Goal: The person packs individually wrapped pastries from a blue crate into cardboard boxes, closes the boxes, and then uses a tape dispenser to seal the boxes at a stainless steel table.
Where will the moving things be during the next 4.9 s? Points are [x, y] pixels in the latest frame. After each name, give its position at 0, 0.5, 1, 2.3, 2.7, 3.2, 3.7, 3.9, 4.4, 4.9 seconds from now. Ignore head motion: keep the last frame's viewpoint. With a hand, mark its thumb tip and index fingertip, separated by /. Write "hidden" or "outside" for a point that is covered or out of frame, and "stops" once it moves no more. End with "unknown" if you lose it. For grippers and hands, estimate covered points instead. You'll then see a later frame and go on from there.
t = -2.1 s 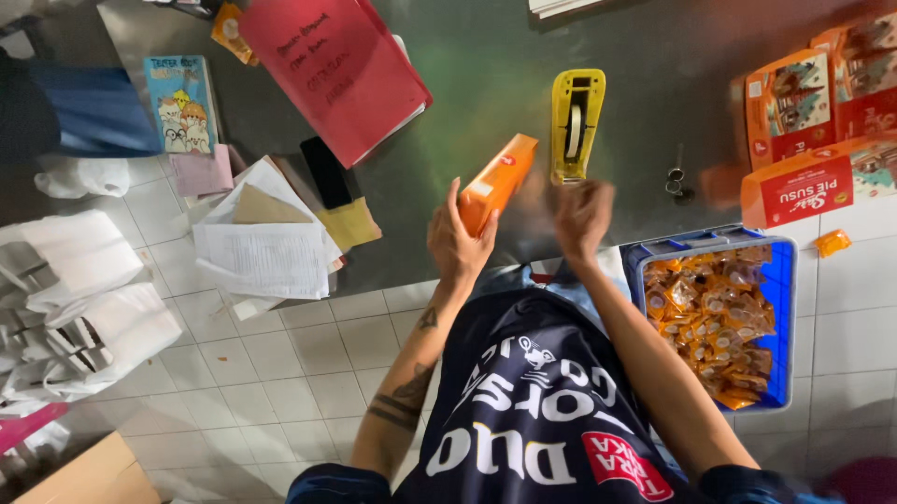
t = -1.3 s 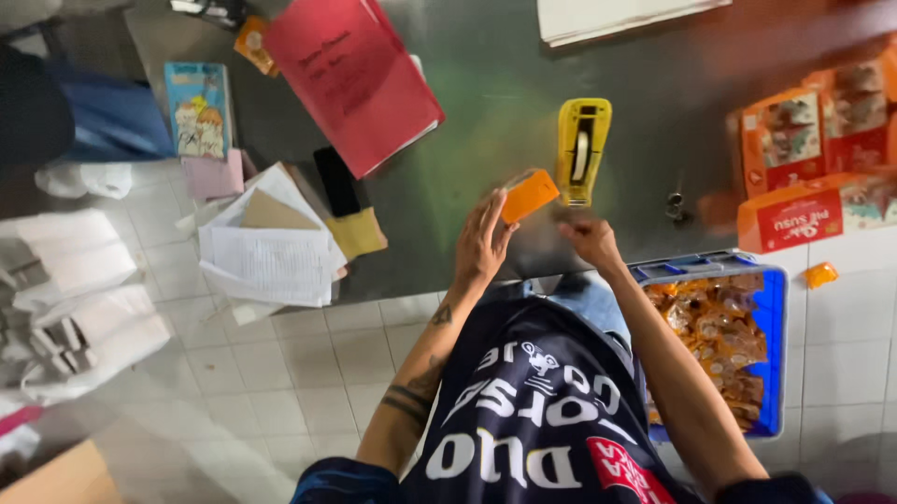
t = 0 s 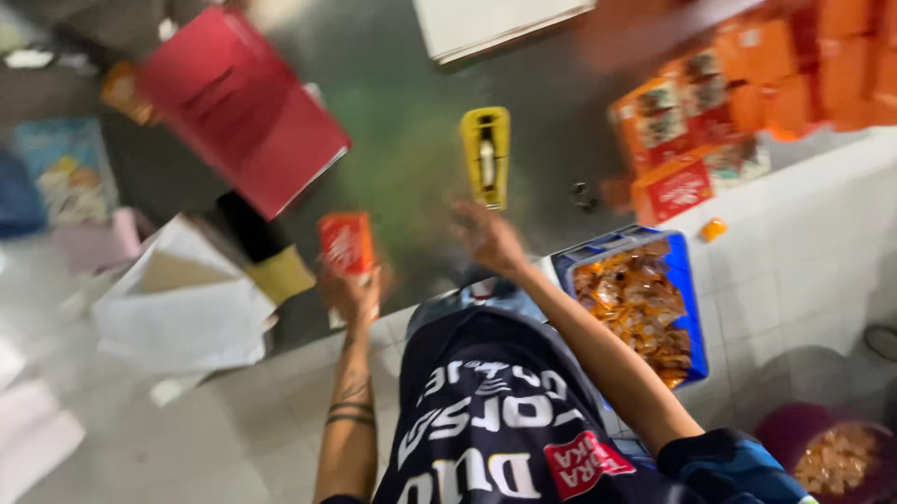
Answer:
orange and red Pie Susu box: [348, 259] [333, 277] stops
orange and red Pie Susu box: [698, 178] [690, 179] [469, 266] [454, 220] [449, 227] [440, 187] [436, 202] [435, 196] [426, 207] [428, 223]
left hand: [382, 268]/[325, 257] [362, 276]/[323, 264] [469, 269]/[480, 256] [457, 246]/[442, 214] [457, 247]/[432, 213] [447, 211]/[418, 185] [431, 245]/[412, 215] [429, 249]/[411, 219] [432, 246]/[397, 213] [442, 244]/[411, 217]
right hand: [468, 238]/[465, 205] [652, 172]/[706, 197] [491, 289]/[494, 236] [505, 215]/[508, 222] [478, 240]/[481, 251] [488, 197]/[494, 197] [506, 218]/[511, 225] [467, 227]/[472, 233] [485, 217]/[494, 216] [491, 202]/[492, 215]

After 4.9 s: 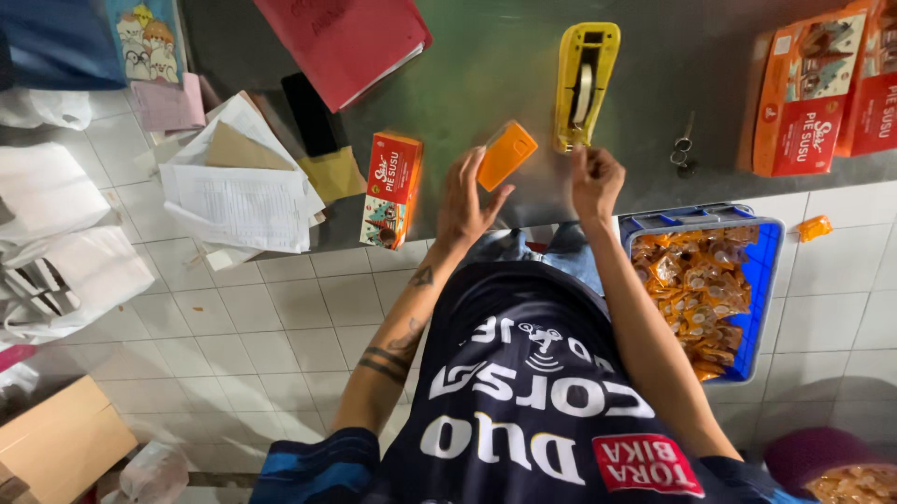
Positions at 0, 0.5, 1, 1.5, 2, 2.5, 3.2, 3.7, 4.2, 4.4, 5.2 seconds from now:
orange and red Pie Susu box: [505, 155] [508, 162] [500, 160] [453, 173] [423, 180] stops
orange and red Pie Susu box: [806, 95] [806, 95] [806, 95] [806, 95] [806, 95] [806, 95] [557, 176] [522, 177] [521, 167] stops
left hand: [513, 182]/[486, 145] [501, 206]/[488, 174] [498, 201]/[483, 169] [467, 206]/[451, 172] [452, 199]/[433, 156] [477, 196]/[457, 160] [530, 190]/[521, 162] [522, 199]/[518, 166] [524, 187]/[519, 151] stops
right hand: [577, 145]/[573, 161] [523, 183]/[528, 203] [525, 160]/[519, 179] [465, 201]/[462, 178] [666, 145]/[693, 139] [740, 155]/[837, 152] [563, 220]/[579, 156] [560, 151]/[585, 136] [569, 152]/[574, 159] [558, 165]/[565, 172] [533, 165]/[536, 192]

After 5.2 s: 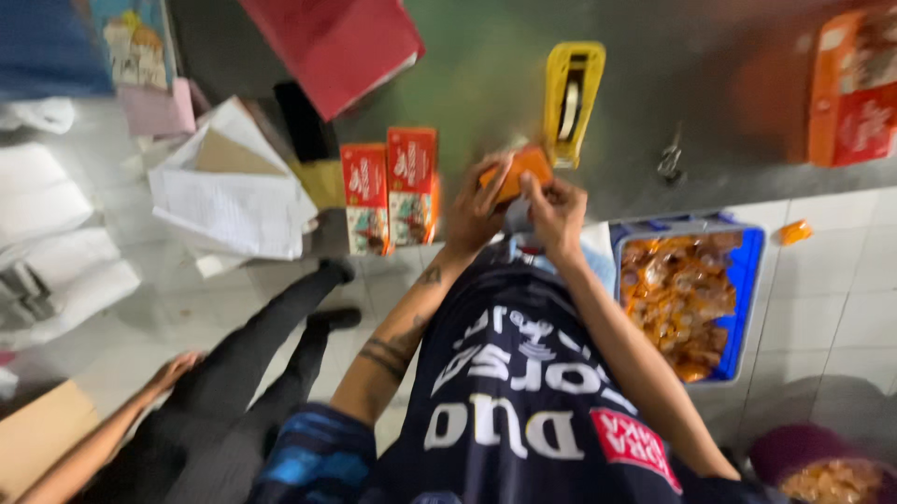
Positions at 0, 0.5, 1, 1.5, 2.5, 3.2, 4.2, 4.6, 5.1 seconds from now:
orange and red Pie Susu box: [516, 172] [506, 135] [496, 149] [498, 149] [469, 180] [464, 191] [354, 181] [361, 177] [361, 177]
orange and red Pie Susu box: [854, 87] [854, 87] [854, 87] [854, 87] [854, 87] [854, 87] [854, 87] [853, 74] [647, 129]
left hand: [518, 191]/[509, 156] [509, 172]/[478, 156] [492, 197]/[467, 163] [488, 202]/[465, 167] [481, 207]/[450, 180] [473, 218]/[448, 190] [391, 207]/[366, 144] [445, 233]/[428, 203] [536, 202]/[566, 183]
right hand: [523, 169]/[527, 195] [566, 163]/[578, 154] [561, 174]/[560, 183] [497, 172]/[507, 185] [558, 163]/[558, 172] [496, 206]/[497, 211] [698, 122]/[727, 114] [796, 130]/outside [650, 216]/[688, 170]

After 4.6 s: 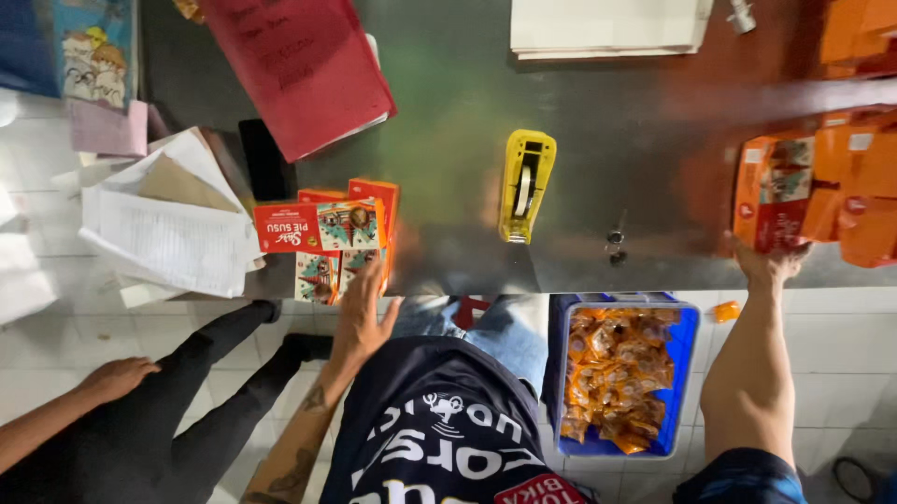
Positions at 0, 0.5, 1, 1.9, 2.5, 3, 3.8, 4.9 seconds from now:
orange and red Pie Susu box: [774, 193] [596, 224] [459, 244] [460, 251] [468, 250] [463, 254] [459, 222] [459, 219]
left hand: [396, 296]/[382, 265] [486, 280]/[513, 269] [459, 266]/[446, 231] [465, 274]/[458, 237] [474, 273]/[464, 236] [469, 272]/[434, 226] [453, 264]/[430, 227] [448, 273]/[426, 231]
right hand: [726, 236]/[810, 235] [593, 304]/[629, 265] [512, 243]/[527, 231] [509, 244]/[513, 251] [490, 256]/[485, 277] [499, 253]/[506, 260] [521, 243]/[520, 249] [455, 237]/[461, 255]

